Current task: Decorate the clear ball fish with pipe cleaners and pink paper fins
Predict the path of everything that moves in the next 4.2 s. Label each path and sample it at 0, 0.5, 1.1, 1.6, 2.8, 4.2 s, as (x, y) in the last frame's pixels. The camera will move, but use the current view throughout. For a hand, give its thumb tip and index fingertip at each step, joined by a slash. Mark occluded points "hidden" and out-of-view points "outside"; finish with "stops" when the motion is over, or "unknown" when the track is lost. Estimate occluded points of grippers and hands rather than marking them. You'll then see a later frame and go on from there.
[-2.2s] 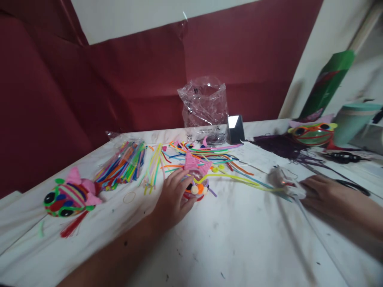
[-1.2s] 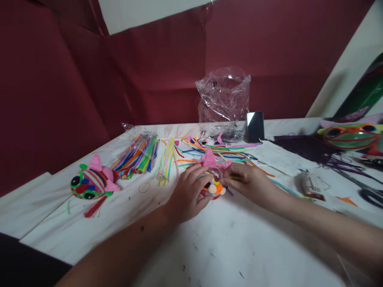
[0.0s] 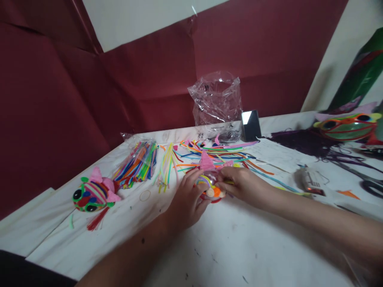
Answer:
long yellow pipe cleaner: (212, 184) (212, 185) (207, 186) (233, 177) (224, 185) (228, 185)
left hand: (207, 198)/(210, 190) (206, 194)/(204, 176) (206, 190)/(195, 167) (202, 185)/(193, 167) (207, 187)/(198, 169) (208, 188)/(198, 169)
right hand: (219, 183)/(227, 188) (216, 183)/(224, 187) (215, 186)/(219, 189) (246, 150)/(247, 162) (230, 190)/(223, 195) (227, 187)/(224, 185)

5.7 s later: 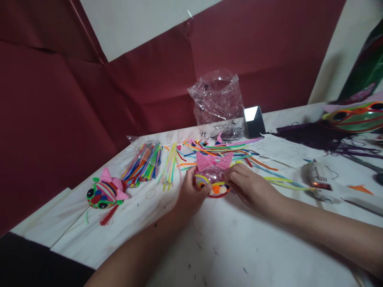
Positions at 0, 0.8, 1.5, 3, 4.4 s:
long yellow pipe cleaner: (226, 183) (225, 185) (221, 186) (246, 172) (248, 182)
left hand: (210, 185)/(200, 167) (215, 188)/(201, 166) (217, 191)/(201, 166) (208, 183)/(199, 165) (212, 191)/(198, 166)
right hand: (228, 181)/(229, 189) (227, 182)/(229, 190) (226, 185)/(226, 192) (232, 199)/(243, 195) (217, 194)/(214, 180)

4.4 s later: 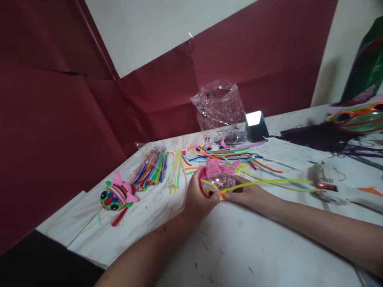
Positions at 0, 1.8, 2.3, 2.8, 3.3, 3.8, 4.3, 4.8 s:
clear ball fish with pink fins: (217, 183) (210, 177) (211, 178) (213, 182) (216, 184) (217, 184) (214, 183) (212, 183)
long yellow pipe cleaner: (251, 183) (228, 143) (229, 148) (243, 164) (249, 177) (249, 182) (245, 176) (243, 167)
left hand: (216, 193)/(202, 169) (199, 175)/(205, 173) (203, 181)/(201, 177) (204, 185)/(200, 175) (211, 190)/(203, 173) (208, 185)/(203, 172) (216, 188)/(204, 172) (216, 189)/(200, 169)

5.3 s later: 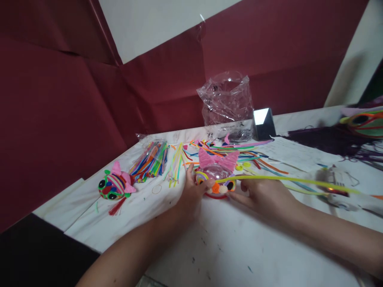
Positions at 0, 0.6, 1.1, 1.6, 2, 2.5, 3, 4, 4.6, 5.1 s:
long yellow pipe cleaner: (257, 177) (231, 174) (233, 181) (241, 179) (239, 181) (238, 181) (242, 177) (242, 175) (242, 178) (238, 178)
left hand: (213, 180)/(194, 164) (217, 182)/(201, 165) (221, 185)/(202, 167) (224, 189)/(206, 167) (221, 186)/(205, 167) (221, 186)/(205, 167) (222, 187)/(207, 167) (219, 185)/(205, 166) (223, 190)/(204, 163) (216, 184)/(204, 165)
right hand: (229, 190)/(242, 194) (238, 181)/(229, 177) (240, 186)/(228, 191) (237, 187)/(235, 198) (241, 184)/(236, 194) (235, 185)/(236, 193) (236, 181)/(234, 187) (239, 173)/(238, 179) (235, 178)/(243, 185) (235, 179)/(245, 185)

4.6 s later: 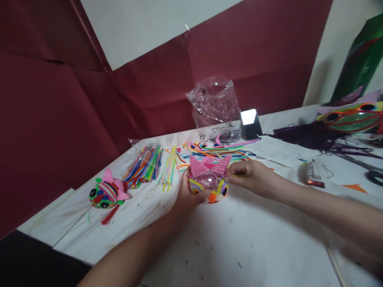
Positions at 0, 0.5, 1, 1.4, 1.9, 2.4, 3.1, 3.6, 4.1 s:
left hand: (212, 191)/(195, 165) (206, 186)/(195, 168) (214, 191)/(192, 168) (211, 188)/(190, 165) stops

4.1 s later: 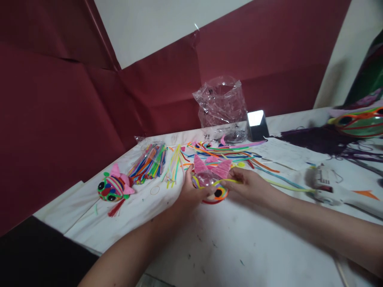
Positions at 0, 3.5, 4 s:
clear ball fish with pink fins: (211, 183) (203, 178) (204, 179)
white hot glue gun: (337, 195) (264, 191) (267, 193)
long yellow pipe cleaner: (232, 181) (229, 163) (232, 166)
left hand: (216, 188)/(193, 164) (205, 183)/(192, 162) (208, 185)/(197, 164)
right hand: (221, 181)/(231, 184) (260, 204)/(252, 206) (259, 205)/(257, 214)

